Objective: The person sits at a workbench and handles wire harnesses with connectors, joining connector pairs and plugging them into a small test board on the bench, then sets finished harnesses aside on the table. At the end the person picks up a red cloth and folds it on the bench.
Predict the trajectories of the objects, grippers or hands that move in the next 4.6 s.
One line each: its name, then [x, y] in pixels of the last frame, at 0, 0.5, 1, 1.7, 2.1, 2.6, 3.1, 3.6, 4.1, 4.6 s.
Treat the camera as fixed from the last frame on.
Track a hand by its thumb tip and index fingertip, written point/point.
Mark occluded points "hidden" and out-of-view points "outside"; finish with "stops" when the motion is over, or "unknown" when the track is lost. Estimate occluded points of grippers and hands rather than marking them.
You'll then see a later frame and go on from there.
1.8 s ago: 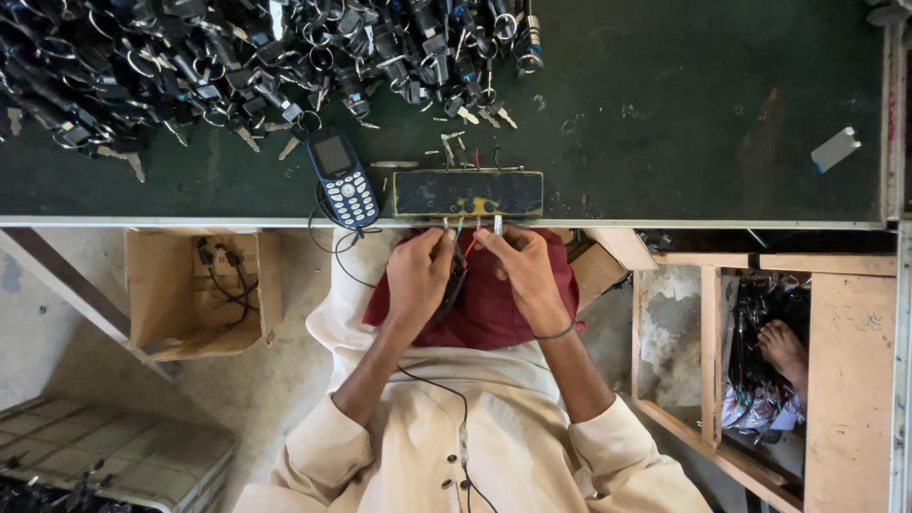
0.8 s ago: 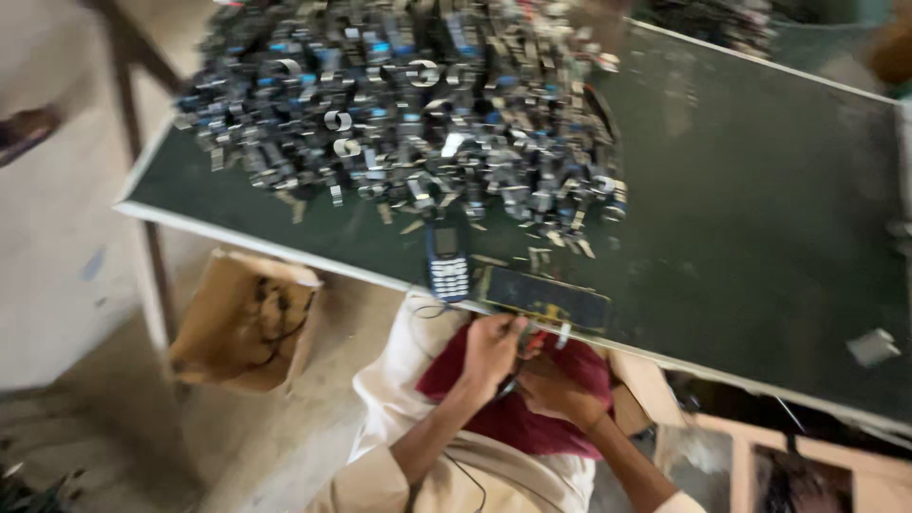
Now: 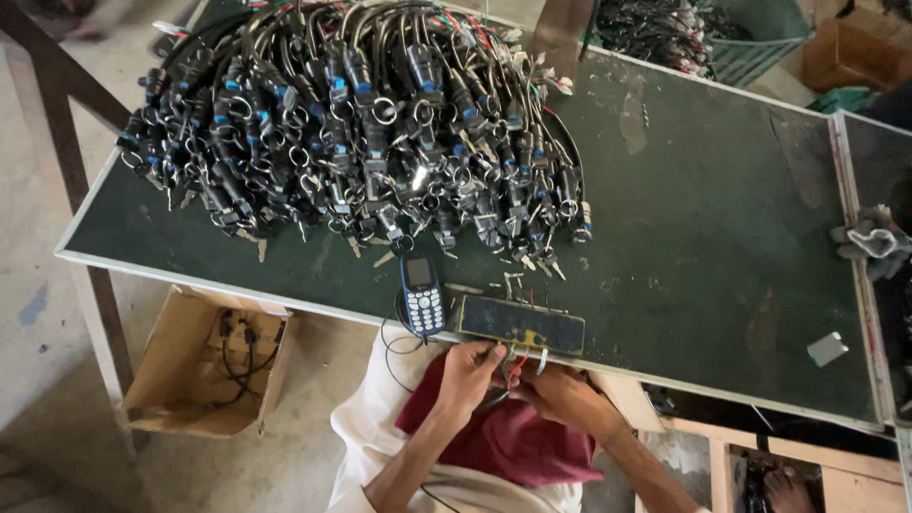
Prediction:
black ignition switch wire harness with keys: [499, 395] [526, 436] [548, 419] [538, 436] [534, 442] [538, 448] [542, 449] [545, 455] [560, 446] [559, 445]
left hand: [503, 345]/[516, 354] [507, 395]/[508, 377] [542, 442]/[547, 403] [535, 449]/[540, 417] [503, 410]/[507, 382] [490, 350]/[492, 355] [482, 350]/[489, 358] [525, 429]/[527, 416] [562, 465]/[555, 445] [559, 458]/[548, 445]
right hand: [515, 397]/[515, 381] [540, 416]/[544, 411] [573, 424]/[565, 414] [559, 439]/[563, 436] [566, 447]/[576, 448] [570, 454]/[579, 450] [573, 456]/[582, 451] [576, 453]/[579, 450] [592, 451]/[590, 435] [584, 448]/[581, 437]

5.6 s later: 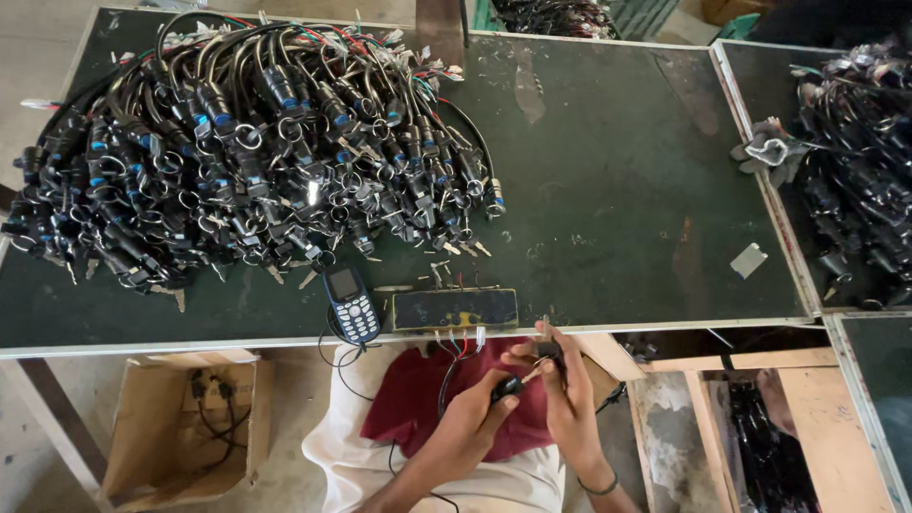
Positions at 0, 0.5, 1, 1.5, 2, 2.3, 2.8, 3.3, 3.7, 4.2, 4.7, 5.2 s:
black ignition switch wire harness with keys: [506, 389] [501, 393] [507, 400] [578, 482] hidden hidden hidden hidden hidden hidden hidden hidden
left hand: [513, 400]/[511, 384] [508, 407]/[507, 382] [493, 426]/[499, 393] [572, 466]/[583, 449] [379, 135]/[412, 104] [420, 313]/[441, 288] [336, 407]/[345, 392] [329, 375]/[332, 356] [282, 426]/[291, 389] [313, 348]/[344, 312] outside outside
right hand: [549, 359]/[546, 323] [527, 376]/[525, 343] [533, 394]/[527, 361] [649, 359]/[627, 339] [634, 365]/[614, 358] [631, 357]/[612, 351] [539, 395]/[540, 383] [539, 393]/[547, 387] [696, 385]/[674, 361] [733, 446]/[696, 411] outside/[711, 484] outside

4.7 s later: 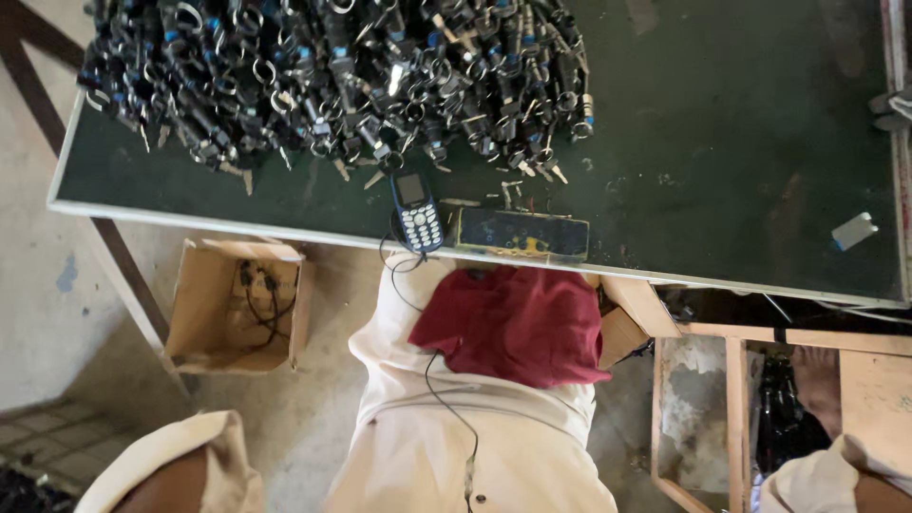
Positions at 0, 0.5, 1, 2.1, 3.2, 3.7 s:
red cloth: [513, 325] [513, 325] [513, 325] [513, 325] [556, 345] [598, 173]
left hand: outside/[290, 475] [349, 451]/[355, 419] [467, 360]/[483, 325] [436, 181]/[477, 152] [417, 319]/[419, 309] [342, 91]/[363, 66]
right hand: [900, 502]/[853, 447] outside [600, 308]/[577, 293] [595, 189]/[591, 188] [701, 371]/[687, 345] [817, 197]/[811, 175]

